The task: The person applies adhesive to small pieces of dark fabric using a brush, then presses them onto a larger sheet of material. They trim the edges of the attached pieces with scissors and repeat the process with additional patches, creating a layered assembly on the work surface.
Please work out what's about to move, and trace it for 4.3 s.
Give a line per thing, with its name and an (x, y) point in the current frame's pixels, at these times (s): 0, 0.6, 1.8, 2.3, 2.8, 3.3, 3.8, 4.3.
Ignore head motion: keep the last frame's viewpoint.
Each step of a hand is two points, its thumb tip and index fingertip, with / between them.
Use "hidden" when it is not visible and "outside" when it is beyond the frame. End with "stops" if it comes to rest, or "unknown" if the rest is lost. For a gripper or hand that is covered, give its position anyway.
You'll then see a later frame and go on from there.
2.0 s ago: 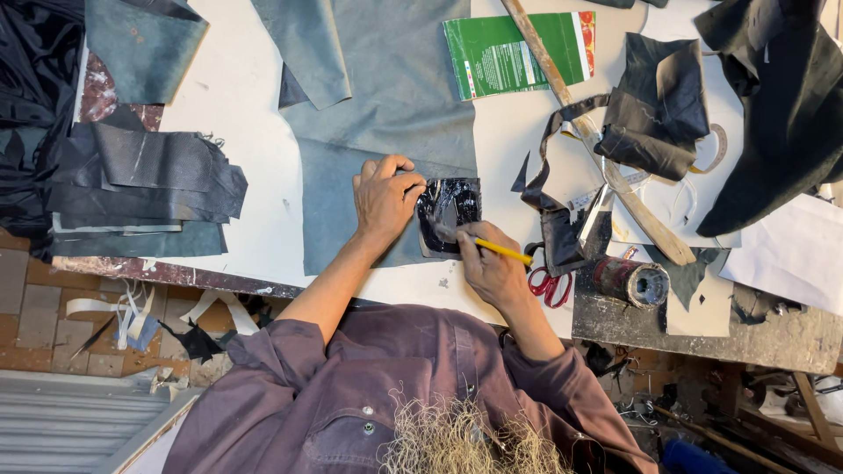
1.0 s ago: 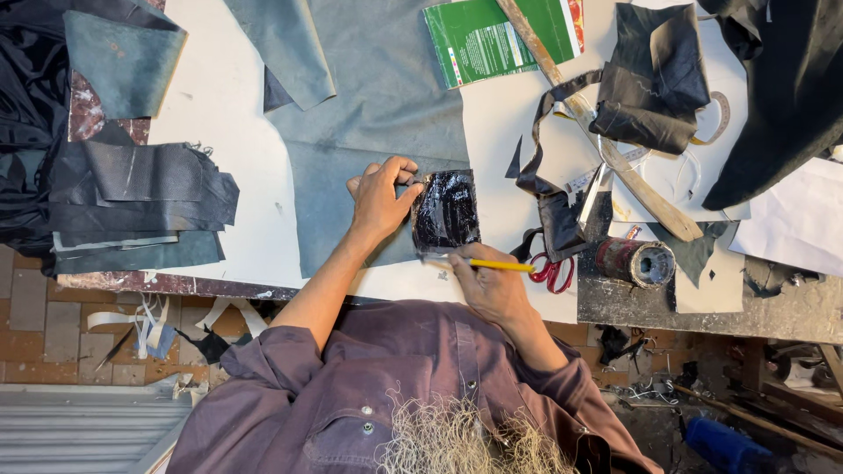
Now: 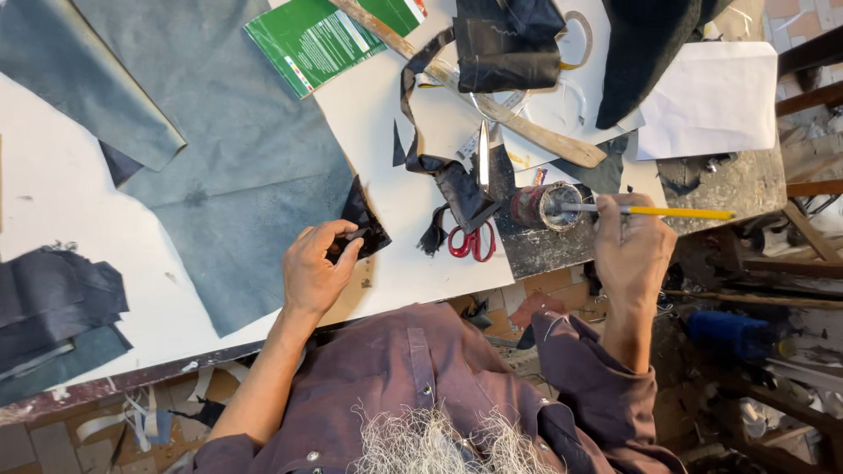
yellow-handled glue brush: (645, 211) (588, 225) stops
square dark fabric patch: (361, 224) (374, 236) (392, 334) (348, 251) (354, 241) stops
left hand: (358, 242)/(349, 228) (385, 274)/(383, 266) (368, 312)/(379, 294) (314, 247)/(356, 206) (320, 228)/(373, 198) stops
right hand: (600, 197)/(603, 205) (436, 261)/(433, 260) (408, 362)/(437, 330) (344, 300)/(379, 268) (341, 281)/(385, 256) (342, 279)/(386, 253) (342, 276)/(387, 252) (360, 274)/(389, 250)

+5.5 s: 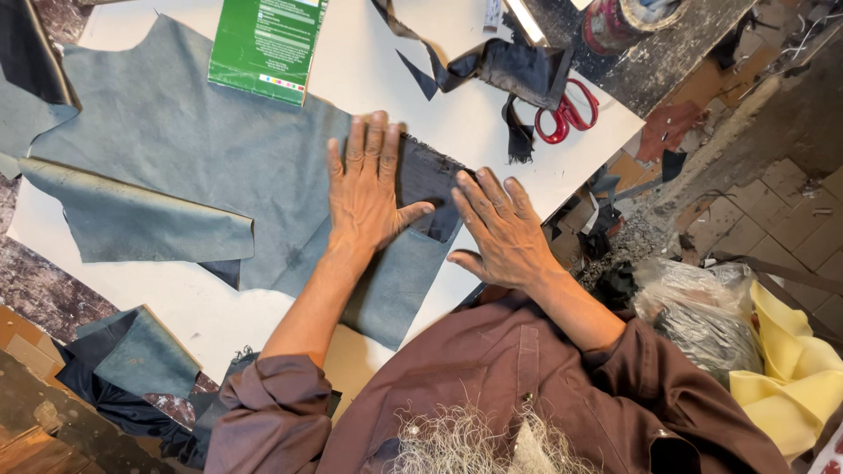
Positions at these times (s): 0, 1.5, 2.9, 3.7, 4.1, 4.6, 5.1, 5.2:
red-handled scissors: (549, 72) (549, 72) (542, 54) (427, 262) (396, 229) (515, 114) (514, 105) (514, 105)
long dark fabric strip: (432, 58) (432, 58) (314, 154) (319, 129) (328, 131) (301, 91) (293, 84) (293, 84)
left hand: (439, 212)/(394, 128) (427, 162)/(406, 103) (326, 209)/(315, 184) (321, 179)/(309, 156) (320, 194)/(306, 170) (299, 142)/(274, 83) (286, 102)/(258, 48) (277, 110)/(261, 56)
right hand: (445, 259)/(453, 191) (544, 110)/(545, 86) (559, 106)/(573, 82) (453, 255)/(463, 296) (411, 236)/(414, 272) (532, 156)/(551, 132) outside outside

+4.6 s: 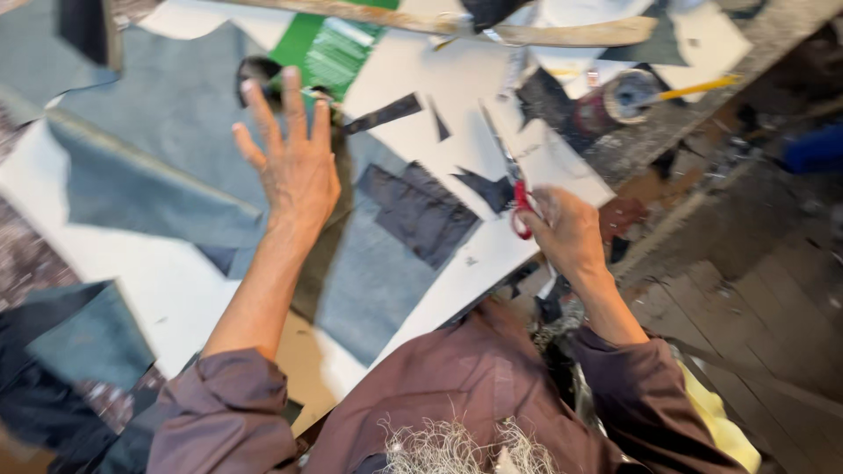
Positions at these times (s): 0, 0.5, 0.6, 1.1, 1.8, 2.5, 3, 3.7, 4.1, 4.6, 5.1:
yellow-handled glue brush: (685, 90) (778, 66) (748, 87) (628, 182) (462, 215) (489, 207) (497, 210) (429, 233) (471, 277) (540, 245) (528, 280)
short dark fabric strip: (393, 198) (393, 198) (393, 198) (407, 203) (403, 196) (388, 180) (305, 176) (289, 227) (296, 234) (322, 232) (355, 233)
left hand: (323, 157)/(318, 103) (321, 121)/(313, 72) (310, 126)/(313, 79) (371, 174)/(365, 158) (370, 174)/(372, 162) (339, 148)/(337, 141) (276, 171)/(272, 163) (277, 215)/(274, 211) (285, 222)/(282, 219) (317, 226)/(315, 220) (340, 226)/(338, 223)
right hand: (524, 211)/(542, 193) (729, 57)/(718, 70) (718, 75)/(710, 81) (617, 178)/(604, 182) (445, 207)/(444, 202) (484, 206)/(481, 202) (492, 204)/(487, 210) (418, 232)/(418, 235) (445, 274)/(438, 272) (523, 241)/(521, 244) (514, 269)/(517, 266)

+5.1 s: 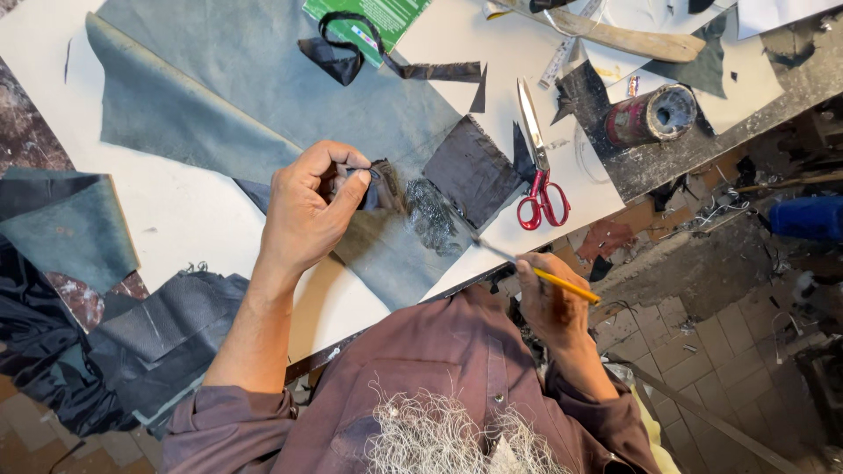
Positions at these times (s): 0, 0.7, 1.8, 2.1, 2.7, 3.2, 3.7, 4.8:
yellow-handled glue brush: (537, 273) (747, 128) (718, 162) stops
short dark fabric strip: (375, 187) (486, 212) (454, 205) (451, 206) (447, 206) (441, 200) (455, 202) (455, 202)
left hand: (365, 174)/(364, 170) (428, 192)/(458, 174) (414, 177)/(407, 170) (411, 180)/(404, 173) (410, 181)/(404, 176) (403, 181)/(397, 166) (452, 264)/(441, 192) (448, 259)/(444, 188)
right hand: (523, 260)/(526, 258) (702, 118)/(718, 117) (471, 234)/(486, 226) (465, 240)/(489, 238) (462, 241)/(495, 238) (439, 278)/(449, 222) (438, 278)/(448, 224) (442, 268)/(474, 216)

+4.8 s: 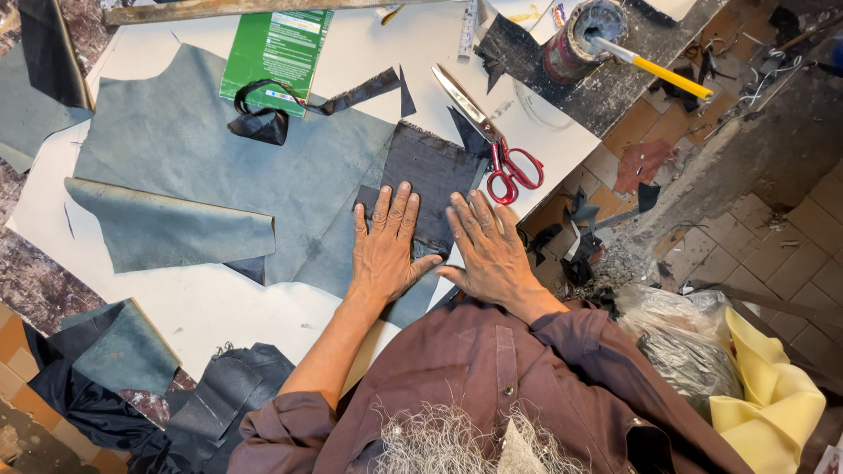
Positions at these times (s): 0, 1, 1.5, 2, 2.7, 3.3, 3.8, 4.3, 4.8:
square dark fabric patch: (431, 167) (431, 167) (431, 167) (396, 180) hidden hidden hidden hidden hidden
short dark fabric strip: (419, 219) (419, 219) (419, 219) (374, 228) hidden hidden hidden hidden hidden
large blue-grey leather sheet: (263, 184) (263, 184) (263, 184) (249, 192) (320, 196) (349, 252) (239, 273) (230, 274) (329, 283)
left hand: (442, 258)/(411, 193) (448, 248)/(423, 199) (437, 274)/(433, 265) (337, 243)/(334, 237) (329, 268)/(275, 245) (67, 426)/(37, 436) (104, 222)/(9, 192) (338, 319)/(312, 298) (400, 249)/(357, 223)
right hand: (436, 269)/(448, 209) (461, 252)/(465, 209) (485, 227)/(477, 199) (432, 197)/(419, 177) (380, 122)/(324, 149) outside (386, 139)/(394, 123) (455, 158)/(458, 133) (460, 99)/(430, 81)

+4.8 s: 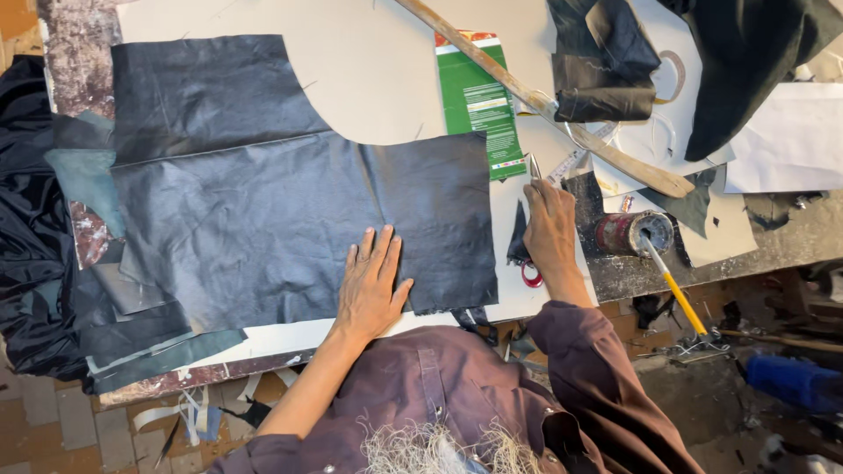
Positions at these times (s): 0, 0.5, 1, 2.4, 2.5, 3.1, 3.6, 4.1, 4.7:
red-handled scissors: (537, 217) (537, 217) (549, 229) (562, 306) (559, 306) (576, 310) (529, 308) (521, 304) (519, 304)
left hand: (410, 283)/(396, 238) (449, 280)/(427, 233) (479, 296)/(483, 264) (466, 378)/(460, 377) (448, 412)/(442, 408) (456, 329)/(451, 333) (456, 315)/(460, 314) (450, 331)/(435, 327) (441, 313)/(435, 312)
right hand: (533, 213)/(524, 186) (517, 229)/(522, 210) (538, 269)/(552, 259) (590, 318)/(597, 325) (582, 310)/(593, 319) (610, 299)/(609, 326) (556, 317)/(568, 321) (539, 319)/(560, 315) (541, 304)/(565, 308)

